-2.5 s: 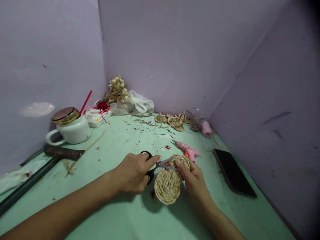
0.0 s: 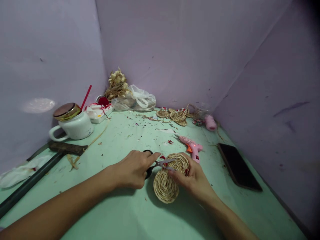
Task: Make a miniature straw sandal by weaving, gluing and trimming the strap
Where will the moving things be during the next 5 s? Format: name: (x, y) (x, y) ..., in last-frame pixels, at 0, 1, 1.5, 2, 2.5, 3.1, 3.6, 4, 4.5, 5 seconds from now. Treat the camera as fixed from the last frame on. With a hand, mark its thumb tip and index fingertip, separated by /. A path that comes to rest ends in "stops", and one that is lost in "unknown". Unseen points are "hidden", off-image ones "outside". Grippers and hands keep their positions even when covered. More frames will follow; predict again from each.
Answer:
black-handled scissors: (155, 164) (157, 167) (157, 164) (148, 143) (139, 143) (139, 143) (144, 144) (147, 144) (154, 157) (151, 159)
miniature woven straw sandal: (170, 177) (169, 177) (171, 173) (171, 170) (166, 178) (167, 178) (168, 174) (175, 167) (181, 164) (182, 179)
left hand: (144, 173)/(161, 158) (145, 177)/(163, 156) (145, 172)/(161, 161) (145, 152)/(146, 142) (164, 165)/(166, 161) (152, 150)/(149, 157) unknown
right hand: (169, 169)/(169, 161) (168, 170)/(168, 161) (172, 165)/(172, 157) (170, 162)/(172, 155) (165, 170)/(165, 161) (166, 170)/(166, 161) (168, 166)/(169, 160) (175, 158)/(175, 154) (181, 155)/(180, 148) (177, 162)/(174, 163)

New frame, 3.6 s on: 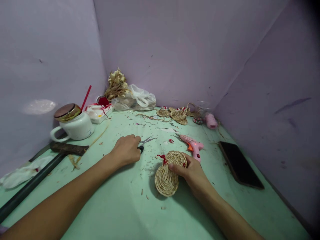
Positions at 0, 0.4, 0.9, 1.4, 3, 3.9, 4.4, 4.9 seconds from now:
black-handled scissors: (144, 143) (148, 143) (155, 156) (152, 159) hidden (160, 157) (163, 158) (147, 145)
miniature woven straw sandal: (169, 173) (176, 166) (182, 163) (183, 178) (184, 173) (169, 164) (168, 165) (162, 153)
right hand: (168, 165)/(170, 159) (175, 157)/(176, 153) (182, 154)/(181, 147) (178, 161)/(175, 162) (179, 152)/(179, 158) (173, 162)/(171, 160) (175, 161)/(175, 166) unknown

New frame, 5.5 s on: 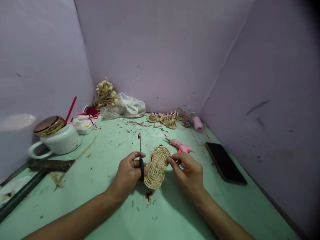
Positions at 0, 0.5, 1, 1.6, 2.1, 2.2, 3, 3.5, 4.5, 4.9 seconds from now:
black-handled scissors: (141, 159) (143, 159) (139, 156) (141, 158) (150, 172) (150, 173) (149, 174) (148, 174) (140, 153) (116, 144)
miniature woven straw sandal: (157, 167) (156, 171) (161, 161) (166, 154) (163, 156) (162, 156) (161, 157) (162, 158) (163, 157) (165, 156)
left hand: (151, 169)/(144, 157) (148, 170)/(148, 160) (142, 166)/(144, 157) (143, 167)/(148, 158) (140, 185)/(154, 167) (139, 186)/(154, 170) (138, 187)/(154, 167) (134, 184)/(145, 181) (132, 163)/(139, 162) (120, 147)/(119, 144)
right hand: (169, 158)/(170, 162) (170, 160)/(167, 148) (173, 158)/(171, 157) (175, 160)/(169, 159) (175, 163)/(166, 164) (175, 164)/(166, 165) (174, 165)/(164, 166) (175, 165)/(166, 167) (175, 164)/(167, 165) (172, 158)/(173, 156)

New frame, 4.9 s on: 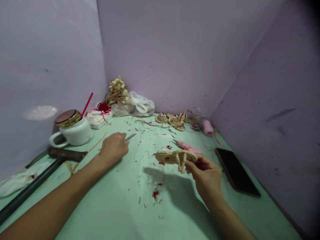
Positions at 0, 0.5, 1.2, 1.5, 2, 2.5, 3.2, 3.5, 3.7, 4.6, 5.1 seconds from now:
miniature woven straw sandal: (175, 157) (164, 167) (167, 174) (165, 179) (165, 180) (180, 153) (206, 141) (201, 142) (194, 147) (183, 153) (174, 157)
left hand: (130, 144)/(129, 141) (163, 171)/(158, 176) (167, 177)/(162, 177) (166, 178)/(169, 162) (164, 176)/(167, 161) (160, 180)/(166, 166) (174, 167)/(167, 150) (167, 155)/(162, 144) (134, 158)/(127, 145) (140, 179)/(145, 182) (114, 153)/(117, 145)
right hand: (182, 160)/(184, 158) (182, 153)/(175, 155) (170, 164)/(172, 158) (167, 172)/(169, 154) (167, 171)/(169, 157) (182, 155)/(182, 152) (210, 144)/(208, 143) (208, 144)/(204, 143) (202, 147)/(198, 146) (187, 153)/(188, 151) (177, 156)/(177, 155)

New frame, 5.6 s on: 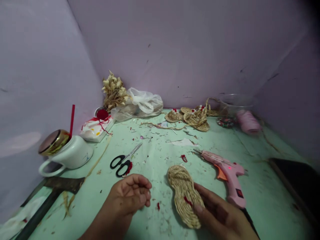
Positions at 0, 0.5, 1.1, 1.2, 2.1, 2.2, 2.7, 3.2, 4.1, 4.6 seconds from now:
miniature woven straw sandal: (195, 201) (190, 207) (190, 207) (190, 207) (178, 203) (180, 207) (192, 207) (190, 206) (182, 205) (183, 201)
left hand: (149, 196)/(147, 185) outside/(172, 233) (158, 191)/(155, 187) (159, 172)/(159, 170) (179, 208)/(175, 189) (181, 212)/(176, 192) (194, 232)/(187, 224) (190, 224)/(186, 218) (167, 210)/(169, 218) (168, 210)/(171, 217)

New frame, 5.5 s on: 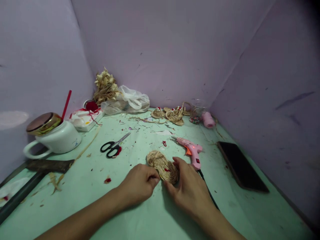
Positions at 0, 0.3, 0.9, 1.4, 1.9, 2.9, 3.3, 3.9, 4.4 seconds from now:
miniature woven straw sandal: (162, 167) (163, 168) (157, 169) (161, 175) (160, 179) (159, 175) (155, 173) (157, 172) (159, 171)
left hand: (156, 181)/(158, 189) (155, 181)/(157, 188) (143, 152)/(144, 150) (157, 172)/(157, 175) (165, 173)/(162, 175) (160, 168)/(159, 171) (156, 163)/(155, 165) (134, 144)/(133, 145) (111, 151)/(115, 145)
right hand: (169, 180)/(173, 160) (168, 179)/(173, 159) (170, 178)/(167, 157) (167, 171)/(167, 167) (168, 174)/(166, 172) (173, 167)/(172, 161) (183, 155)/(181, 157) (166, 173)/(166, 169) (168, 176)/(169, 168)

